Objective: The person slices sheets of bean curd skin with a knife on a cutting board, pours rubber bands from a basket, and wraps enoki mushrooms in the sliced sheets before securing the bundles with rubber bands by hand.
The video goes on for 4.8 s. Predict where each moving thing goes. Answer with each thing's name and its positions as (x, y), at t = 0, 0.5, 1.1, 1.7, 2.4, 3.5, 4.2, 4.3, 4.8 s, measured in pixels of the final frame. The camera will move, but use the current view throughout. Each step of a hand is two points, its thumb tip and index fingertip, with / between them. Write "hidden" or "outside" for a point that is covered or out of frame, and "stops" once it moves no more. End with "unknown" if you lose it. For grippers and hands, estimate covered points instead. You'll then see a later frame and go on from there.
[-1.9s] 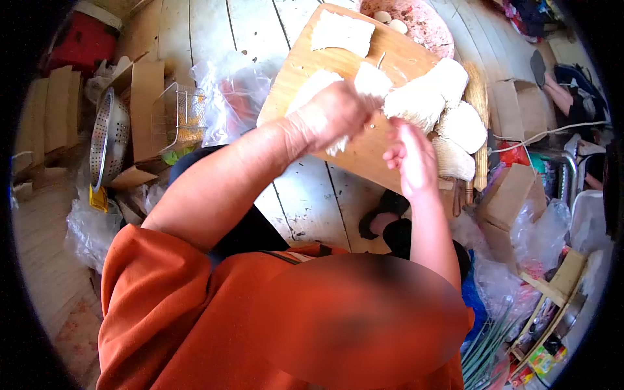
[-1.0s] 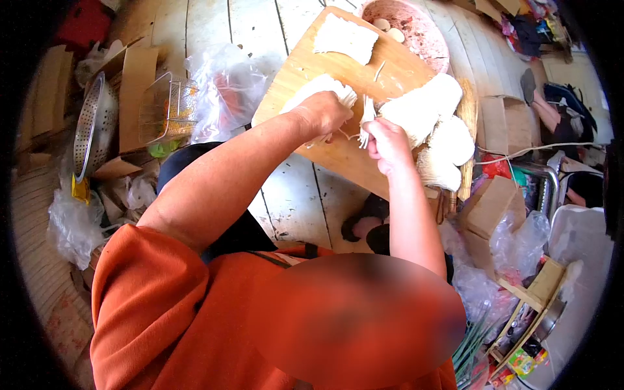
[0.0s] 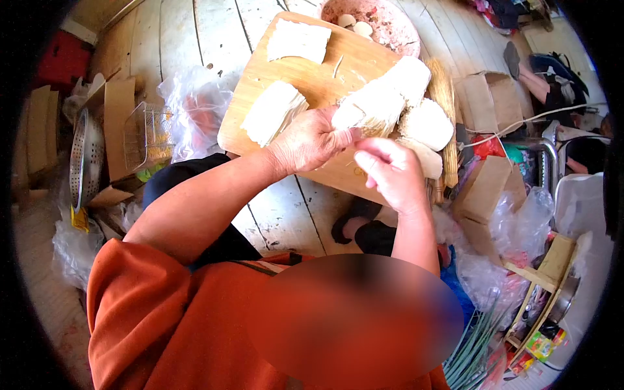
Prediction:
bundle of white bean curd strips and enoki: (341, 125) (345, 181) (335, 138) (335, 135) (336, 139) (334, 132) (326, 140) (330, 153) (334, 176)
yellow rubber band: hidden hidden hidden (367, 162) (371, 154) (355, 143) (349, 140) (355, 147) (336, 175)
left hand: (357, 135)/(352, 128) (378, 194)/(378, 194) (362, 141)/(353, 147) (359, 134)/(356, 133) (356, 148)/(351, 150) (351, 144)/(345, 141) (348, 144)/(346, 145) (349, 165)/(347, 165) (333, 204)/(342, 191)
right hand: (357, 155)/(358, 151) (365, 165)/(360, 159) (409, 133)/(401, 127) (370, 173)/(373, 169) (383, 147)/(379, 148) (363, 149)/(359, 146) (362, 151)/(355, 136) (360, 149)/(363, 129) (341, 183)/(343, 165)

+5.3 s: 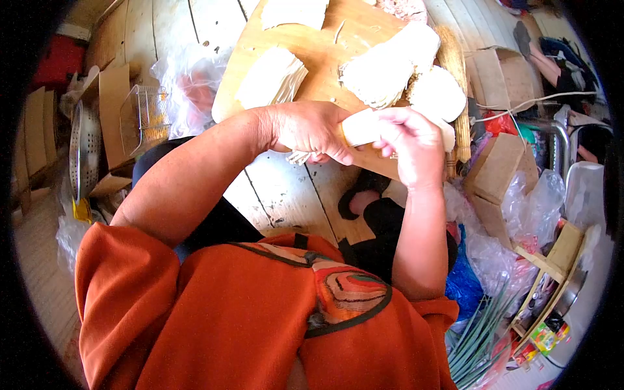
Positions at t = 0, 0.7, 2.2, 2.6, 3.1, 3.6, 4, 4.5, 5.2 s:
bundle of white bean curd strips and enoki: (343, 133) (297, 9) (294, 17) stops
bundle of white bean curd strips and enoki: hidden hidden hidden (304, 93) (302, 96) (313, 97) (321, 78) (338, 110) (279, 63)
stack of sliced bean curd skin: (272, 79) (272, 79) (275, 82) (292, 89) (281, 87) (284, 80) stops
left hand: (346, 171)/(357, 150) (293, 11)/outside (256, 85)/(263, 77) (283, 98)/(290, 97) (277, 89)/(276, 85) (317, 67)/(307, 39) (357, 95)/(346, 84) (360, 117)/(367, 96) (284, 60)/(285, 45)
right hand: (379, 123)/(378, 114) (329, 192)/(326, 170) (282, 100)/(288, 103) (285, 101)/(296, 114) (296, 99)/(291, 104) (307, 102)/(298, 99) (310, 124)/(321, 102) (347, 124)/(352, 121) (351, 125)/(352, 130)

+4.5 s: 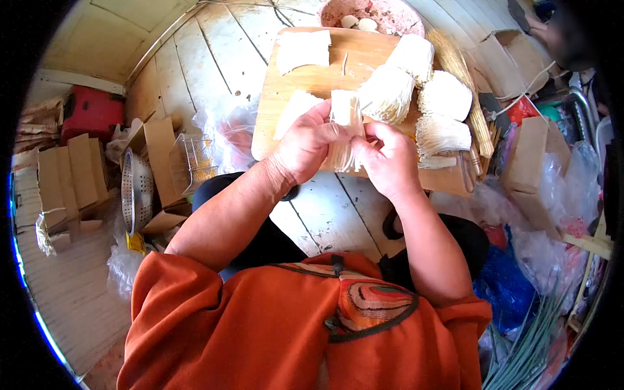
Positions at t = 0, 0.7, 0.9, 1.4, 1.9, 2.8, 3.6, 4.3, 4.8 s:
bundle of white bean curd strips and enoki: (343, 130) (295, 101) (308, 111) (336, 142) (338, 149) (337, 166) (343, 162) (347, 167) (329, 118)
thin bunch of white strips: (358, 127) (360, 132) (346, 134) (330, 146) stops
left hand: (357, 130)/(364, 112) (298, 99)/(296, 86) (320, 105)/(322, 94) (341, 128)/(356, 126) (345, 126)/(360, 135) (363, 146)/(369, 175) (370, 164)/(370, 157) (369, 170)/(372, 176) (349, 109)/(345, 119)
right hand: (355, 140)/(360, 137) (367, 142)/(370, 148) (355, 139)/(363, 136) (361, 122)/(360, 125) (358, 137)/(362, 142) (358, 151)/(357, 142) (360, 140)/(356, 129) (362, 144)/(360, 136) (399, 146)/(398, 144)

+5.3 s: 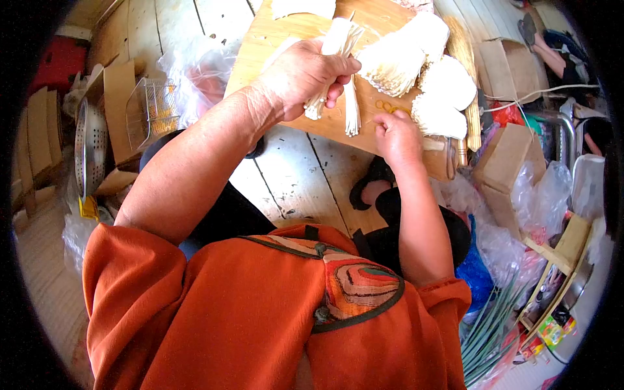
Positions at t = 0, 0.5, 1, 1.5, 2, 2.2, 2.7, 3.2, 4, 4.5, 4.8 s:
bundle of white bean curd strips and enoki: (329, 68) (335, 76) (346, 96) (344, 96) (348, 131) (354, 133) (345, 122) (307, 24) (312, 3) (304, 8) (304, 8)
stack of sliced bean curd skin: (284, 58) (284, 58) (284, 58) (284, 58) (284, 58) (284, 58) (284, 58) (284, 58) (284, 58) (299, 79) (321, 85)
yellow rubber band: (382, 114) (384, 113) (375, 105) (371, 110) (350, 128) (355, 132) (346, 122) hidden hidden hidden hidden
left hand: (358, 66)/(348, 72) (364, 80)/(355, 83) (377, 107)/(368, 100) (371, 110)/(362, 103) (350, 156)/(350, 139) (354, 159)/(358, 130) (355, 151)/(356, 129) (312, 33)/(310, 17) (317, 6)/outside (306, 74)/(282, 50) (328, 79)/(313, 55)
right hand: (381, 128)/(379, 121) (383, 117)/(383, 116) (374, 108)/(375, 104) (379, 119)/(358, 107) (357, 133)/(364, 110) (359, 139)/(363, 122) (414, 109)/(411, 106) (351, 174)/(341, 165) (346, 174)/(343, 176) (345, 177)/(340, 175) (354, 132)/(369, 105)

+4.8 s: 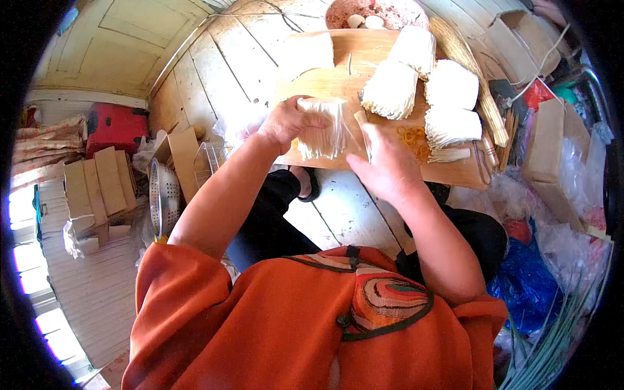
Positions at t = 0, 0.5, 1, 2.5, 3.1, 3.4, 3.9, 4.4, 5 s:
bundle of white bean curd strips and enoki: (336, 129) (358, 143) (376, 140) (345, 147) (357, 136) (350, 153) (350, 154) (350, 128) (323, 123)
stack of sliced bean curd skin: (320, 129) (332, 141) (312, 114) (306, 125) stops
thin bunch of white strips: hidden hidden hidden hidden hidden hidden hidden (359, 140) (375, 144)
left hand: (328, 122)/(318, 105) (346, 146)/(345, 116) (322, 123)/(312, 102) (365, 148)/(366, 156) (367, 148)/(359, 123) (370, 162)/(373, 152) (368, 154)/(375, 154) (359, 119)/(369, 119) (332, 119)/(332, 122)
right hand: (354, 159)/(365, 134) (352, 152)/(352, 152) (369, 143)/(368, 148) (359, 128)/(357, 117) (357, 129)/(361, 114) (358, 134)/(357, 124) (358, 130)/(358, 122) (357, 132)/(361, 130) (374, 142)/(378, 147)

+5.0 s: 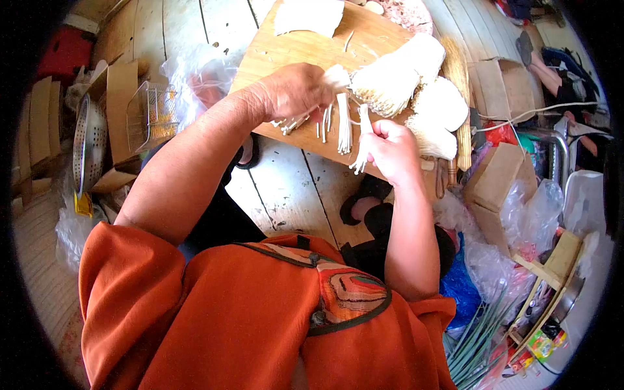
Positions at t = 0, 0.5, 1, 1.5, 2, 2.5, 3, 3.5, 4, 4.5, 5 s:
bundle of white bean curd strips and enoki: (314, 97) (312, 86) (336, 115) (357, 129) (350, 116) (340, 82) (339, 93) (337, 99) (344, 107) (341, 105) (350, 147)
thin bunch of white strips: (364, 138) (344, 121) (347, 137) stops
yellow rubber band: hidden hidden hidden hidden hidden hidden (376, 123) (367, 111) (368, 122) (364, 112) (348, 148)
left hand: (330, 97)/(323, 99) (335, 79)/(337, 83) (346, 132)/(343, 115) (356, 145)/(349, 124) (368, 118)/(368, 121) (362, 78)/(363, 89) (361, 99)/(354, 105) (356, 108)/(350, 111) (357, 119)/(348, 125) (361, 114)/(350, 122) (346, 179)/(348, 166)
right hand: (365, 137)/(364, 142) (344, 118)/(348, 125) (353, 122)/(362, 94) (374, 119)/(373, 116) (374, 121)/(372, 121) (394, 137)/(394, 134) (373, 123)/(377, 120) (369, 120)/(371, 121) (387, 120)/(378, 119) (380, 128)/(370, 118) (353, 154)/(357, 137)

